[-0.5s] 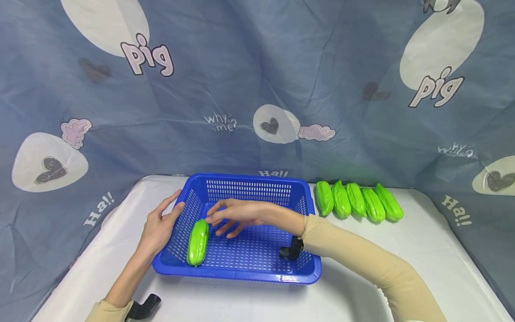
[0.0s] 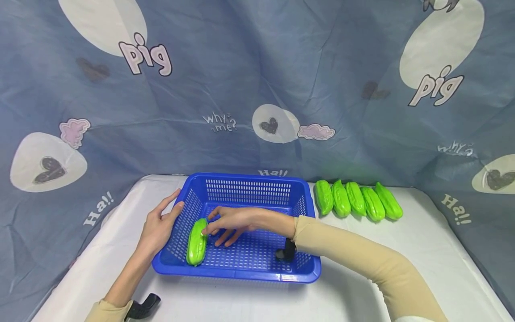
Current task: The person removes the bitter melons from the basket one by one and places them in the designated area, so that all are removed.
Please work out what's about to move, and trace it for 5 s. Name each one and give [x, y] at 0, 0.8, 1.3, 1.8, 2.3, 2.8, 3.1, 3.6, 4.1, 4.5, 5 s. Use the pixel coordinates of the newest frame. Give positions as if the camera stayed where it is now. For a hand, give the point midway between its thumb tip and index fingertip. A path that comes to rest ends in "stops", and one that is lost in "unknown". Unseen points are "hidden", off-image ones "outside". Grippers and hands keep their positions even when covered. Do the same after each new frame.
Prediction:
green toy bitter melon: [196, 242] [195, 242] [195, 242] [199, 236] [200, 234] [197, 228] [204, 220] [230, 206] [262, 202] [292, 192] [338, 184]
right hand: [200, 226] [193, 234] [193, 237] [194, 225] [192, 224] [192, 216] [200, 206] [226, 192] [254, 188] [285, 178] [332, 175]

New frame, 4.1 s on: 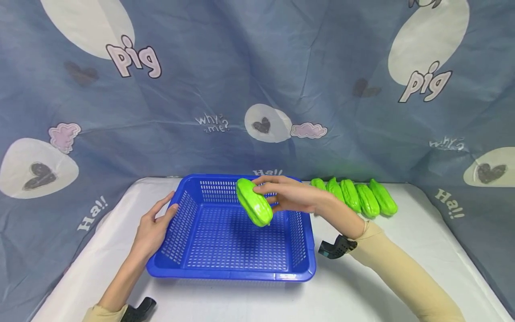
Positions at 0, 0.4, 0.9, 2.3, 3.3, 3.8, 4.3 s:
green toy bitter melon: [254, 202] [284, 192] [330, 182] [400, 188] [398, 198] stops
right hand: [248, 188] [279, 178] [325, 174] [397, 176] [397, 189] [399, 190] unknown

